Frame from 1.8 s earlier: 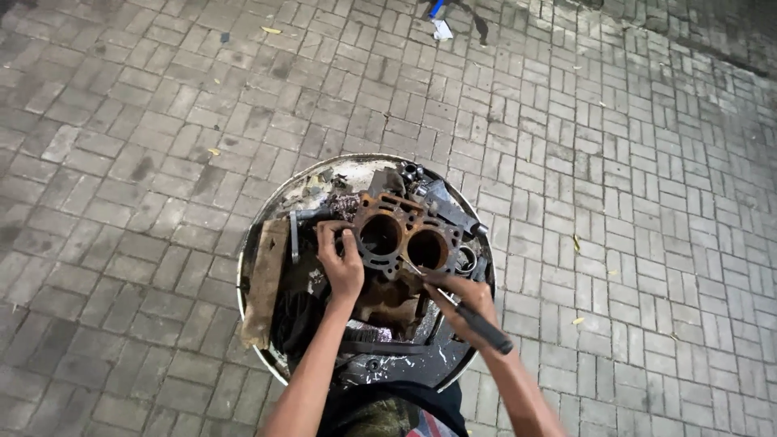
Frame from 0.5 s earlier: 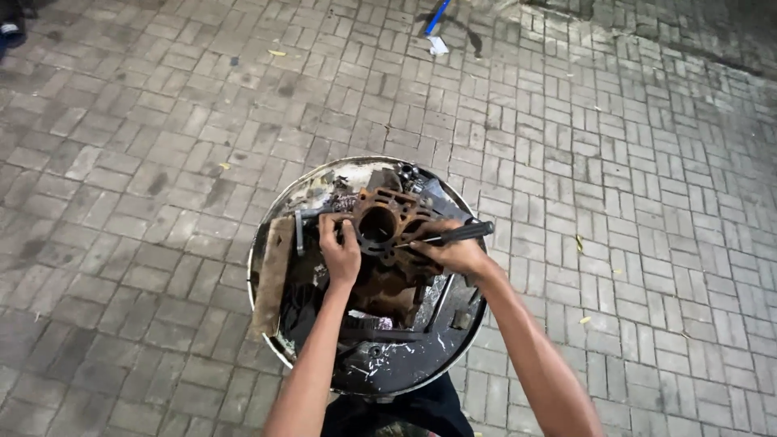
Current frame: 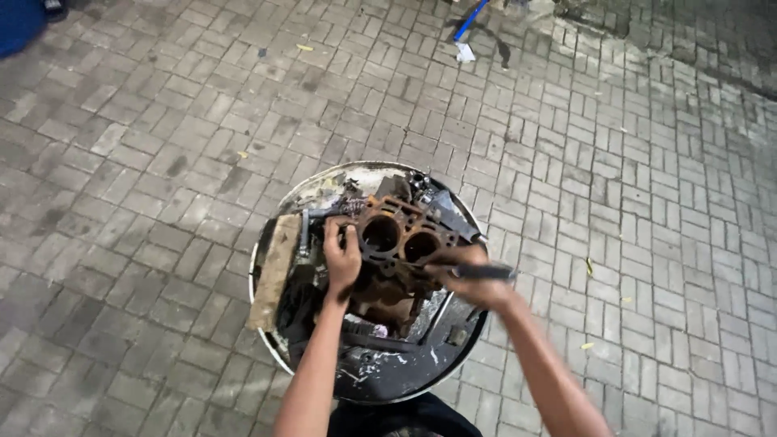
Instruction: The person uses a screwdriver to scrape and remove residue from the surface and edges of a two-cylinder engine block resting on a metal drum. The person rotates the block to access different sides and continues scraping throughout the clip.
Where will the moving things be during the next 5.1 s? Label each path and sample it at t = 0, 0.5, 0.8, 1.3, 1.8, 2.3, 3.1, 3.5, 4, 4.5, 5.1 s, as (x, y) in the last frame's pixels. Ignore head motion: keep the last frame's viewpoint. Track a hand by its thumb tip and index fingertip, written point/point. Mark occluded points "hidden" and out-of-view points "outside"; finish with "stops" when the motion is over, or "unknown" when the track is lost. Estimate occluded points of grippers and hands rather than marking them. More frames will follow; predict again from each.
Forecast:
black-handled screwdriver: (459, 271) (445, 311) (442, 311) (439, 313) (437, 313) (455, 287) (459, 278) (461, 284) (459, 269) (465, 271) (461, 275)
right hand: (432, 269)/(430, 261) (422, 286)/(419, 274) (421, 288)/(417, 281) (421, 288)/(417, 280) (419, 288)/(415, 277) (427, 274)/(418, 260) (430, 269)/(422, 262) (429, 273)/(421, 262) (430, 264)/(423, 261) stops

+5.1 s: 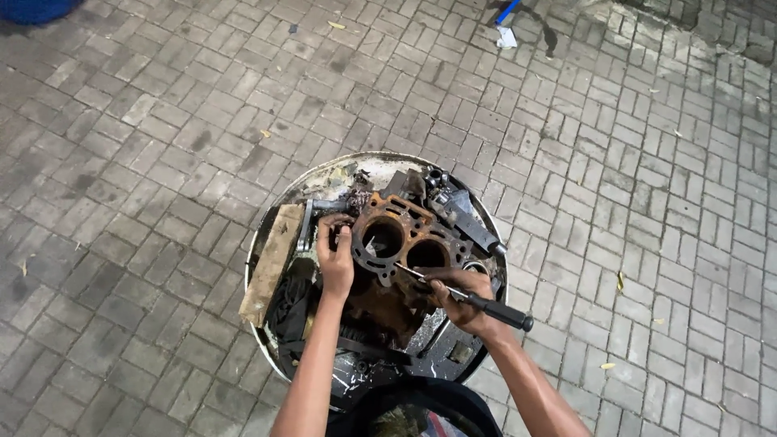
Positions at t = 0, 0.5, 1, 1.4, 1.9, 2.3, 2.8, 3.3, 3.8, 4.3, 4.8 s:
black-handled screwdriver: (466, 296) (470, 282) (470, 289) (469, 290) (470, 284) (460, 315) (454, 323) (441, 336) (442, 337) (441, 333) (434, 337)
right hand: (434, 282)/(429, 278) (437, 280)/(432, 277) (438, 280)/(431, 274) (436, 282)/(429, 277) (437, 278)/(429, 276) (426, 295)/(421, 288) (425, 300)/(418, 287) (419, 303)/(414, 292) (420, 304)/(413, 295) (421, 305)/(412, 288) (416, 305)/(407, 293)

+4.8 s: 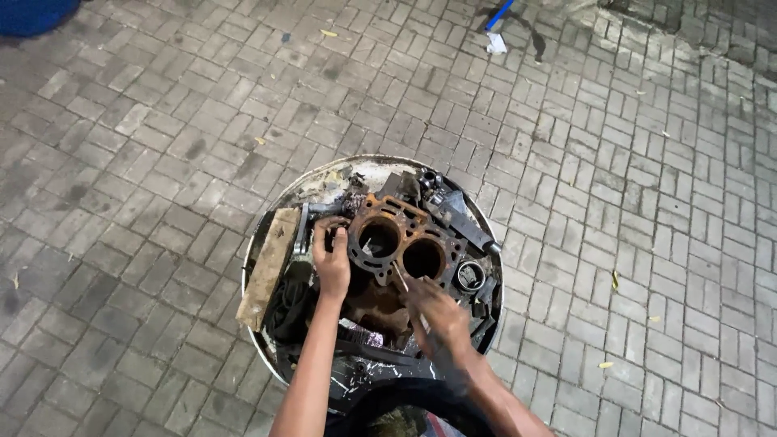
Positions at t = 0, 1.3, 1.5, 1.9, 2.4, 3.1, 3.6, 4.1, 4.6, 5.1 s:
black-handled screwdriver: (431, 334) (434, 334) (426, 339) (426, 337) (418, 339) (425, 335) (424, 335) (422, 342) (413, 334) (394, 316)
right hand: (412, 303)/(403, 291) (411, 301)/(404, 291) (411, 303)/(402, 294) (411, 306)/(401, 296) (403, 306)/(394, 295) (407, 302)/(400, 293) (409, 304)/(401, 291) (408, 306)/(398, 296) (401, 304)/(398, 286) (386, 289)/(393, 275)

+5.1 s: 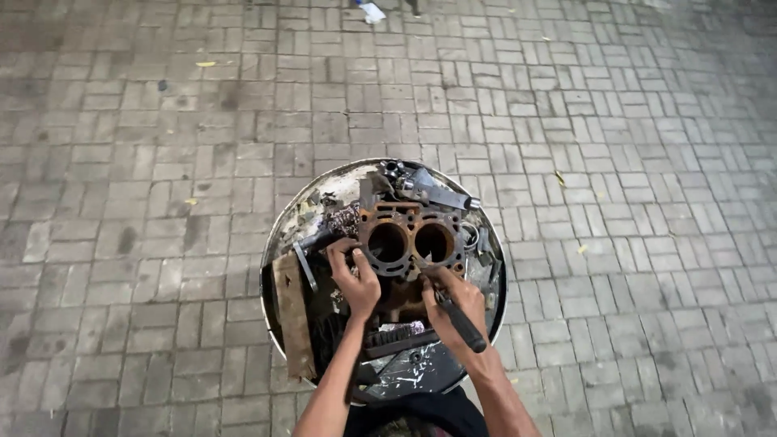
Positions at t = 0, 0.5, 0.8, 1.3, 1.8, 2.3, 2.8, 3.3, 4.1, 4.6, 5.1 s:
black-handled screwdriver: (447, 303) (436, 316) (439, 314) (463, 307) (453, 307) (455, 302) (458, 299) (455, 311) (468, 289) (466, 309) (449, 318)
right hand: (428, 284)/(427, 271) (421, 287)/(423, 274) (424, 288)/(421, 275) (453, 285)/(440, 274) (437, 281)/(431, 267) (440, 279)/(431, 268) (441, 277)/(435, 266) (438, 285)/(434, 276) (456, 272)/(442, 265) (451, 283)/(442, 274) (436, 293)/(429, 281)

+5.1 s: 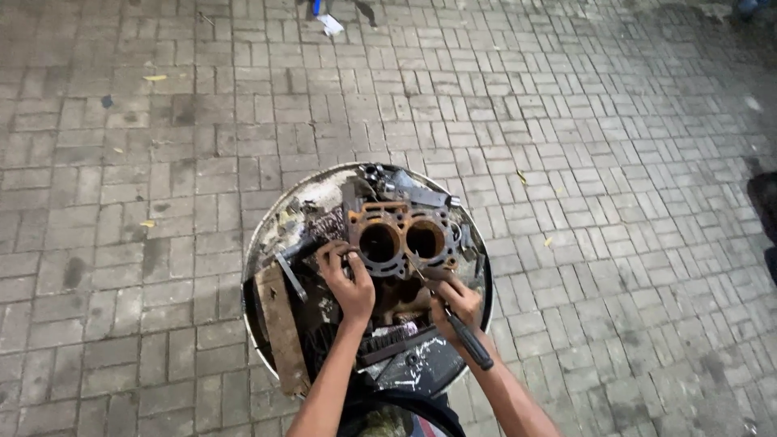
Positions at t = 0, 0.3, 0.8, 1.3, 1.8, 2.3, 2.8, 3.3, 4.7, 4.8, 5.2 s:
black-handled screwdriver: (450, 316) (456, 290) (463, 294) (458, 318) (434, 285) (430, 269) (424, 256) (435, 238) (410, 215) (401, 207) (403, 211)
left hand: (352, 252)/(354, 253) (352, 252)/(354, 252) (346, 254)/(346, 245) (340, 265)/(330, 254) (355, 302)/(334, 273) (367, 290)/(345, 258) (364, 289)/(346, 255) (352, 292)/(345, 261) (361, 288)/(345, 262) stops
right hand: (436, 291)/(427, 281) (445, 274)/(432, 268) (449, 270)/(434, 263) (422, 295)/(419, 284) (407, 274)/(393, 276) (407, 256)/(395, 265) (397, 249)/(390, 261) (412, 225)/(402, 238) (383, 204)/(380, 210) (378, 200)/(378, 197) (377, 204)/(376, 211)

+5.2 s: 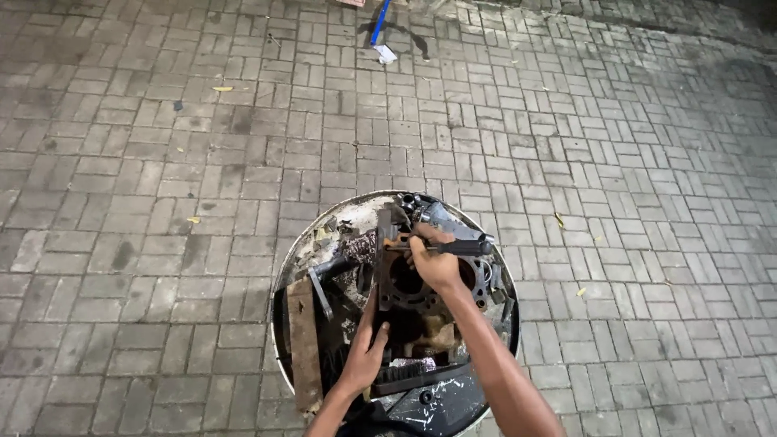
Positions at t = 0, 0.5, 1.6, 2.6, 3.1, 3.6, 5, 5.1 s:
black-handled screwdriver: (437, 248) (437, 245) (508, 274) (476, 266) (469, 265) (468, 260) (464, 252) (465, 254)
left hand: (388, 321)/(375, 290) (387, 320)/(374, 291) (404, 278)/(384, 254) (403, 281)/(384, 257) (404, 282)/(375, 258) (405, 282)/(382, 254) stops
right hand: (413, 238)/(411, 244) (414, 237)/(414, 243) (487, 249)/(474, 252) (452, 246)/(445, 252) (444, 244)/(445, 249) (444, 244)/(442, 249) (440, 236)/(440, 246) (438, 237)/(439, 245)

